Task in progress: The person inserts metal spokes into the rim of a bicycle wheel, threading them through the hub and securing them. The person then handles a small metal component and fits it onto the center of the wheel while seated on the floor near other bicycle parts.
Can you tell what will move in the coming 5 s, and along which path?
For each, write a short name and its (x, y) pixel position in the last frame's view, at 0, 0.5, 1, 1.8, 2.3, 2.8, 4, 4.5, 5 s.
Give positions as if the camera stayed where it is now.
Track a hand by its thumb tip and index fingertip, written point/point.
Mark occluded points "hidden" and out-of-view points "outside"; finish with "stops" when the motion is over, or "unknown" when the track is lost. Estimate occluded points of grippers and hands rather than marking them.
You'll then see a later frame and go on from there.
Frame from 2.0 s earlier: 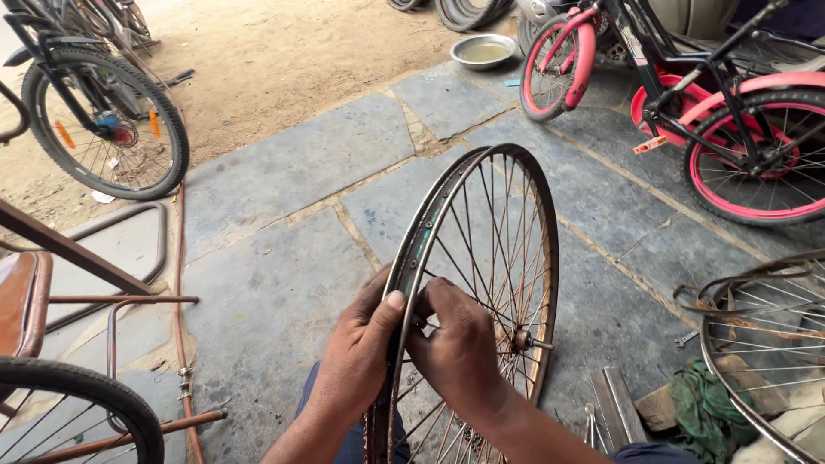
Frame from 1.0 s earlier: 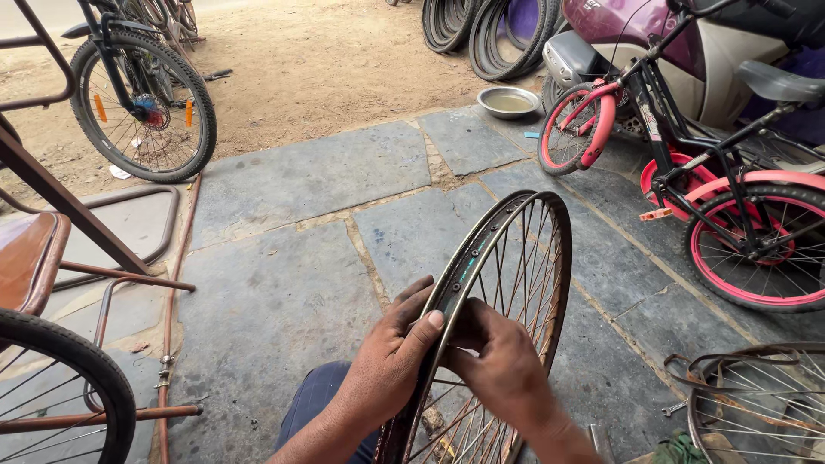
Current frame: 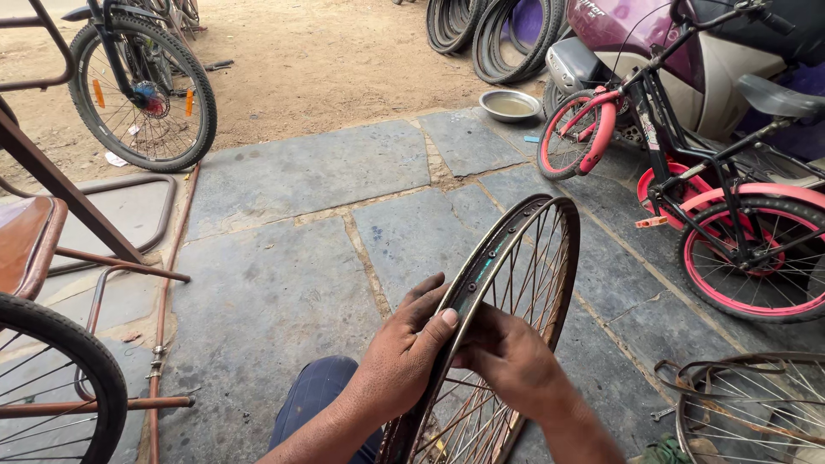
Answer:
left hand: (451, 313)/(456, 287) (452, 315)/(457, 290) (455, 319)/(458, 291) (460, 321)/(462, 295) (462, 320)/(466, 294) (465, 323)/(465, 295) (465, 327)/(466, 299) (469, 326)/(472, 298) (472, 324)/(474, 294)
right hand: (458, 345)/(458, 325) (462, 351)/(458, 326) (465, 354)/(452, 327) (475, 358)/(462, 338) (446, 342)/(462, 323) (457, 333)/(477, 322) (458, 344)/(481, 333) (485, 358)/(470, 330) (454, 340)/(475, 321)

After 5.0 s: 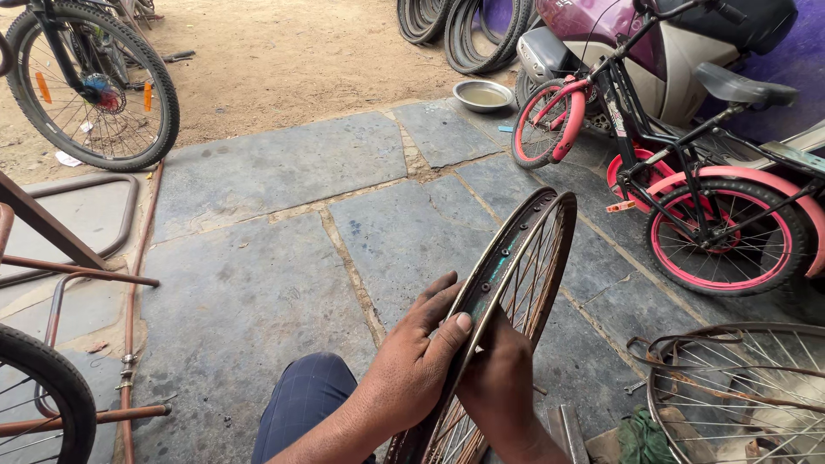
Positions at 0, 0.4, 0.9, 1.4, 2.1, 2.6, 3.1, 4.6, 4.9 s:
rusty spoked bicycle wheel with teal-marked rim: (485, 342) (482, 342) (478, 339) (479, 341) (479, 340) (482, 342) (487, 344) (481, 309) (477, 307)
small round metal spoke wrench: hidden hidden hidden (470, 345) (474, 348) (477, 352) (481, 356) (440, 331) (442, 333)
left hand: (464, 317)/(464, 286) (459, 315)/(462, 284) (450, 312)/(451, 285) (453, 309)/(453, 281) (454, 311)/(453, 282) (459, 315)/(456, 285) (465, 316)/(463, 288) (398, 297)/(405, 268) (395, 299)/(402, 267)
right hand: (445, 333)/(465, 313) (457, 344)/(464, 319) (472, 345)/(465, 320) (448, 334)/(455, 325) (444, 323)/(464, 316) (473, 345)/(463, 314) (457, 329)/(475, 312) (449, 352)/(440, 320) (452, 336)/(453, 321)

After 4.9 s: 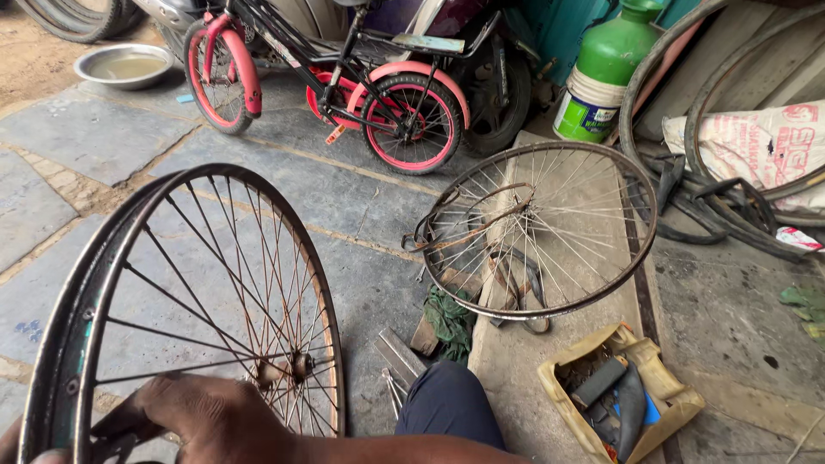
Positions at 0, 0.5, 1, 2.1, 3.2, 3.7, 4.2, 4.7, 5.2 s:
rusty spoked bicycle wheel with teal-marked rim: (213, 342) (209, 345) (216, 342) (167, 398) (214, 376) (245, 358) (234, 346) (210, 385) (214, 398)
small round metal spoke wrench: (113, 450) (112, 453) (122, 446) (195, 414) hidden hidden (162, 449) (207, 402) (208, 416)
left hand: (70, 426)/(69, 373) (75, 419)/(82, 369) (75, 423)/(80, 370) (90, 463)/(109, 395) (129, 427)/(140, 380) (132, 418)/(130, 371) (94, 443)/(99, 389) outside/(137, 408) outside/(125, 399)
right hand: (127, 445)/(131, 419) (111, 449)/(130, 435) outside/(117, 446) (162, 424)/(166, 391) (191, 428)/(180, 401) (168, 391)/(146, 388) (131, 460)/(161, 418) (158, 428)/(168, 382) (170, 427)/(191, 391)

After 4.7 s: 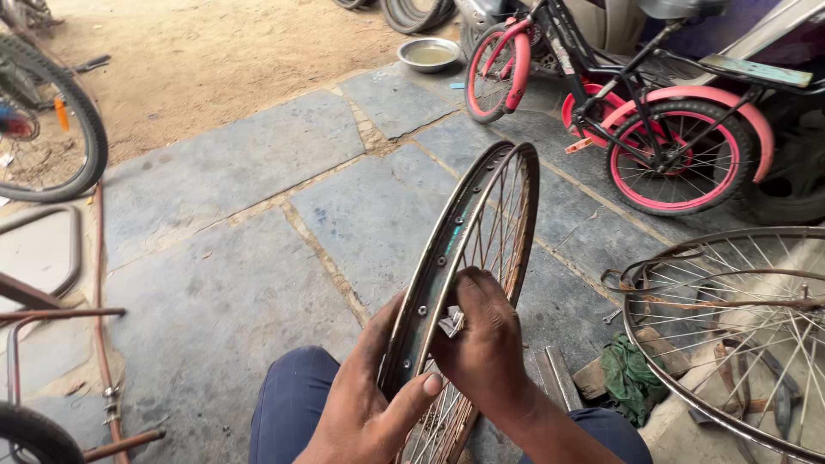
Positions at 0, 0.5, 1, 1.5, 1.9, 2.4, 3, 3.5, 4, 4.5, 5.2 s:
rusty spoked bicycle wheel with teal-marked rim: (464, 309) (464, 320) (457, 305) (465, 305) (465, 307) (468, 320) (468, 305) (466, 299) (458, 290) (473, 303) (484, 302)
small round metal spoke wrench: (451, 321) (448, 332) (426, 310) (423, 304) (421, 300) (427, 303) (424, 304) (412, 343) (398, 336) (409, 344) (479, 240)
left hand: (433, 375)/(408, 299) (435, 377)/(406, 288) (396, 328)/(384, 291) (394, 322)/(386, 284) (395, 312)/(389, 271) (402, 318)/(396, 276) (395, 328)/(389, 284) (384, 334)/(380, 294) (371, 325)/(369, 289) (403, 319)/(398, 280) (430, 267)/(431, 242)
right hand: (415, 321)/(434, 292) (422, 324)/(443, 307) (428, 320)/(415, 298) (403, 323)/(411, 296) (431, 304)/(422, 290) (411, 319)/(424, 287) (419, 314)/(425, 300) (423, 345)/(410, 329) (397, 369)/(379, 321) (405, 346)/(412, 325) (484, 245)/(495, 241)

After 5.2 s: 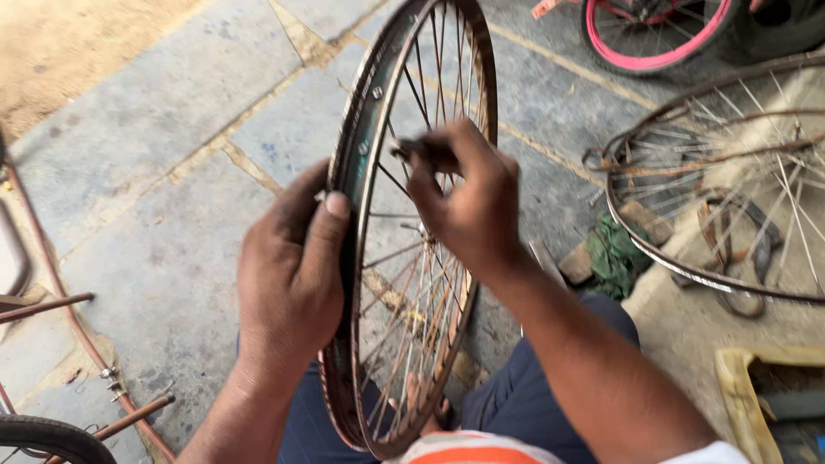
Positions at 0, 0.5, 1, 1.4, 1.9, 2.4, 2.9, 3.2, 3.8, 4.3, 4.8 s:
rusty spoked bicycle wheel with teal-marked rim: (415, 226) (401, 236) (399, 229) (386, 237) (352, 244) (378, 270) (388, 231) (396, 224) (418, 211) (406, 198) (410, 185)
small round metal spoke wrench: (406, 150) (354, 234) hidden hidden hidden (374, 268) (345, 217) (350, 215) (440, 148) (419, 153) (355, 206)
left hand: (336, 197)/(340, 164) (315, 210)/(315, 179) (304, 217)/(303, 192) (306, 221)/(311, 193) (318, 298)/(311, 241) (321, 286)/(309, 240) (307, 221)/(315, 200) (316, 208)/(312, 173) (393, 132)/(383, 95) (372, 127)/(364, 96) (337, 132)/(340, 107)
right hand: (414, 155)/(425, 147) (352, 212)/(335, 200) (327, 262)/(338, 212) (336, 240)/(339, 214) (363, 222)/(362, 204) (374, 272)/(377, 253) (340, 246)/(332, 206) (338, 222)/(345, 202) (409, 137)/(426, 142) (405, 159)/(419, 153) (364, 193)/(347, 190)

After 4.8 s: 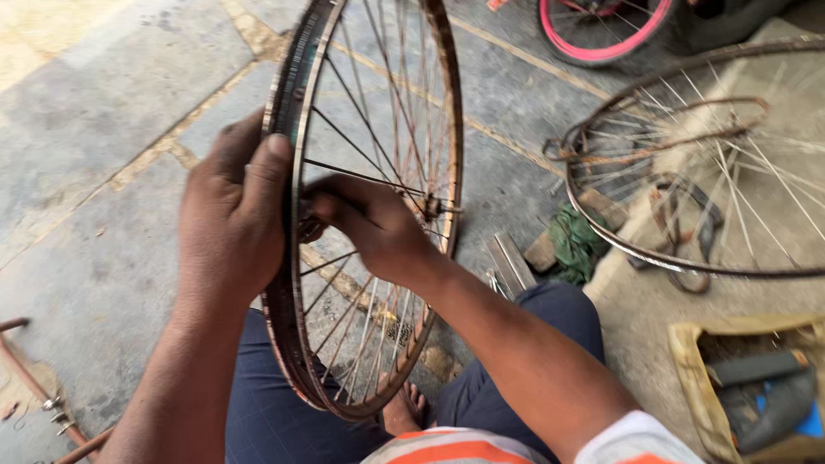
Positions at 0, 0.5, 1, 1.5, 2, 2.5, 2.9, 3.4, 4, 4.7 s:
rusty spoked bicycle wheel with teal-marked rim: (367, 196) (370, 196) (370, 194) (374, 189) (375, 198) (370, 198) (393, 206) (397, 214) (420, 227) (403, 224)
small round metal spoke wrench: (309, 222) (300, 228) (290, 217) (325, 200) (313, 271) (308, 269) (340, 246) (376, 220) (416, 191) hidden
left hand: (280, 142)/(283, 115) (269, 147)/(271, 125) (264, 141)/(269, 121) (279, 140)/(281, 110) (283, 137)/(279, 112) (277, 138)/(295, 121) (332, 113)/(310, 67) (368, 158)/(370, 88) (376, 321)/(345, 208) (366, 349)/(342, 224)
right hand: (318, 206)/(301, 204) (295, 265)/(288, 226) (271, 249)/(273, 214) (327, 208)/(335, 184) (302, 258)/(293, 260) (307, 290)/(317, 255) (304, 339)/(311, 313) (433, 250)/(430, 242) (413, 177)/(392, 171) (393, 224)/(394, 195)

